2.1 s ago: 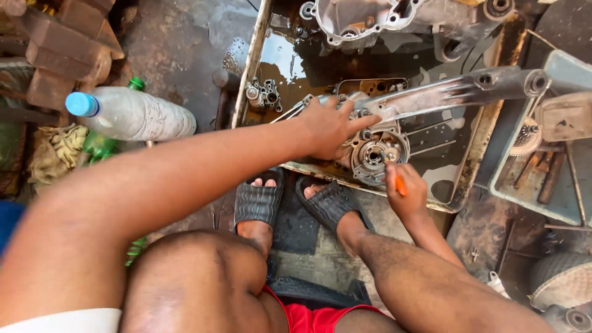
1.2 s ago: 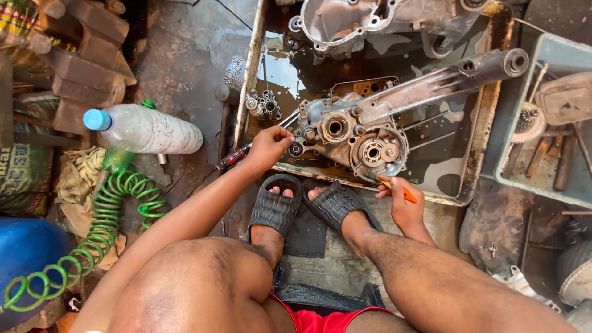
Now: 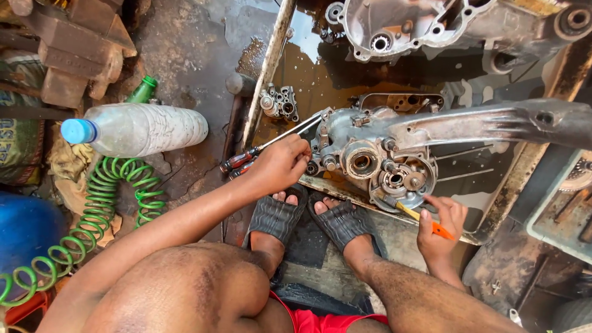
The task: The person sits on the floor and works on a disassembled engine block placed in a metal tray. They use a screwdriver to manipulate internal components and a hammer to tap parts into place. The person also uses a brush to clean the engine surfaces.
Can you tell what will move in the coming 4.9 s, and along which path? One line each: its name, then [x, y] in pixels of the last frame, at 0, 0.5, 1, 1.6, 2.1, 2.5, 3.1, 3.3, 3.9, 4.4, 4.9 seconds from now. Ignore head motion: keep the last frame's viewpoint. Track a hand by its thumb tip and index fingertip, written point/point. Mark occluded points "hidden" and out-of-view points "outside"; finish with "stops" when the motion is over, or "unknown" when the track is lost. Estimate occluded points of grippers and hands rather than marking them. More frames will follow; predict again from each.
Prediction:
left hand: [307, 159]/[306, 159] [307, 158]/[310, 158] [308, 171]/[307, 160] [314, 162]/[313, 152] [311, 159]/[312, 141] [306, 153]/[302, 150] [292, 169]/[311, 163] [298, 172]/[312, 162] [295, 172]/[306, 158] [300, 163]/[308, 157] [309, 155]/[309, 150]
right hand: [425, 210]/[427, 198] [429, 206]/[440, 187] [431, 204]/[439, 185] [430, 202]/[437, 185] [431, 205]/[438, 186] [431, 204]/[437, 186] [430, 204]/[437, 186] [431, 204]/[437, 186] [431, 202]/[436, 185] [433, 202]/[438, 185] [428, 201]/[437, 179]

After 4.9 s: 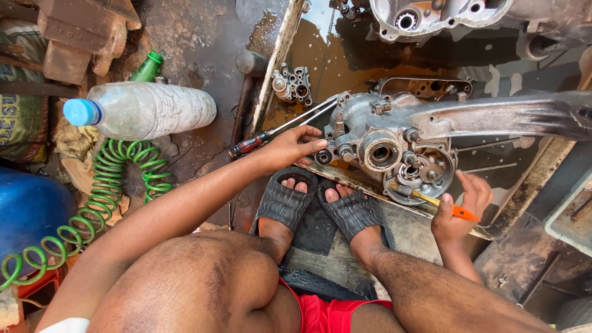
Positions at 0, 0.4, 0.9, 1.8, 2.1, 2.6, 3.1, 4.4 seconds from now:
orange-handled brush: [439, 203] [439, 191] [443, 186] [434, 215] [426, 212] [417, 206] [416, 194] [428, 220]
engine crankcase half with long arm and studs: [429, 132] [429, 131] [431, 132] [444, 137] [443, 141] [444, 149] [451, 165] [453, 153]
left hand: [324, 144]/[323, 137] [324, 140]/[326, 145] [328, 140]/[326, 148] [331, 156]/[331, 140] [332, 160]/[333, 140] [337, 172]/[342, 142] [371, 178]/[381, 130] [400, 174]/[416, 158]
right hand: [449, 196]/[458, 173] [441, 180]/[458, 147] [444, 174]/[450, 145] [425, 203]/[419, 204] [419, 200]/[414, 205] [401, 196]/[400, 197] [403, 190]/[400, 188] [422, 209]/[414, 205]

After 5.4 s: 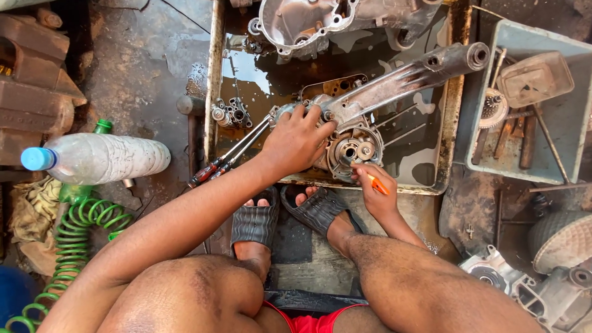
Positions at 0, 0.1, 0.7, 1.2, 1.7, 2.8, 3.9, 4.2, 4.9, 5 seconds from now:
orange-handled brush: [370, 179] [372, 176] [372, 173] [377, 170] [380, 177] [395, 169] [390, 160] [386, 160] [389, 157] [383, 162]
right hand: [359, 169]/[350, 168] [364, 167]/[359, 163] [362, 162]/[358, 158] [369, 161]/[366, 159] [371, 165]/[365, 174] [389, 157]/[378, 161] [384, 149]/[375, 155] [378, 149]/[368, 154] [382, 146]/[374, 150] [372, 155]/[369, 163]

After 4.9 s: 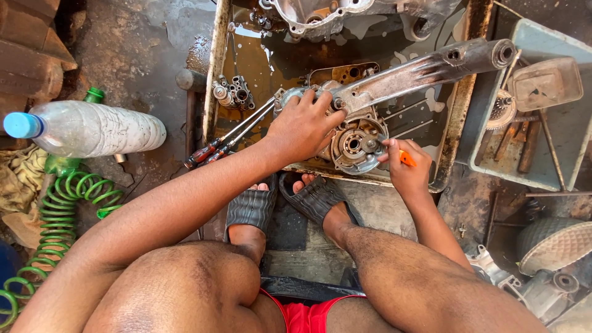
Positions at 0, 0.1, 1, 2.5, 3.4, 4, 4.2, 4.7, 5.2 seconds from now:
orange-handled brush: [396, 152] [389, 157] [391, 156] [377, 166] [366, 157] stops
right hand: [390, 140]/[381, 144] [379, 149]/[374, 157] [383, 153]/[379, 145] [378, 171]/[373, 158] [368, 161]/[365, 143] [366, 161]/[363, 143] [363, 161]/[361, 148] [364, 162]/[363, 147] [364, 163]/[362, 142]

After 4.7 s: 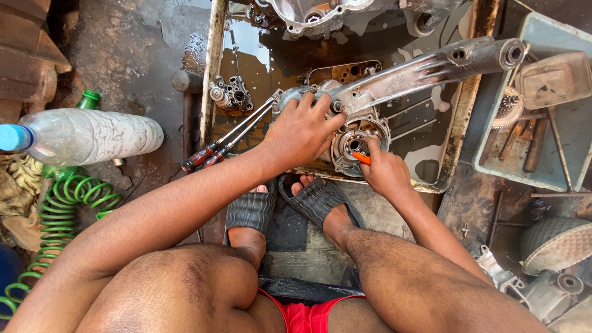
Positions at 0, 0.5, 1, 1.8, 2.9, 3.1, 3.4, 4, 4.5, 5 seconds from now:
right hand: [364, 164]/[364, 148] [365, 164]/[363, 143] [365, 168]/[365, 145] [366, 165]/[365, 153] [365, 165]/[365, 157] [365, 163]/[364, 142] [364, 163]/[363, 143] [366, 163]/[364, 142] [365, 163]/[362, 141] [359, 173]/[363, 175]

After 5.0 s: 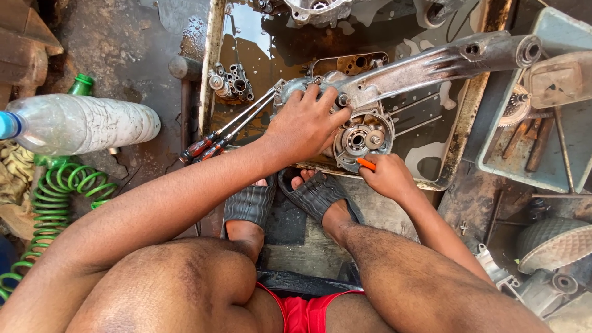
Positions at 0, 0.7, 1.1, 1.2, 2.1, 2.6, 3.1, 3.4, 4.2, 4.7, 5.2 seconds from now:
orange-handled brush: [367, 164] [367, 155] [368, 157] [368, 154] [367, 162] [370, 153] [370, 153] [370, 151] [371, 151] [376, 147] [428, 178]
right hand: [361, 169]/[366, 170] [367, 160]/[367, 140] [365, 162]/[365, 157] [368, 161]/[367, 140] [366, 168]/[367, 170] [371, 160]/[370, 137] [369, 159]/[370, 158] [371, 158]/[368, 137] [369, 156]/[368, 152] [375, 152]/[371, 139] [409, 178]/[408, 173]

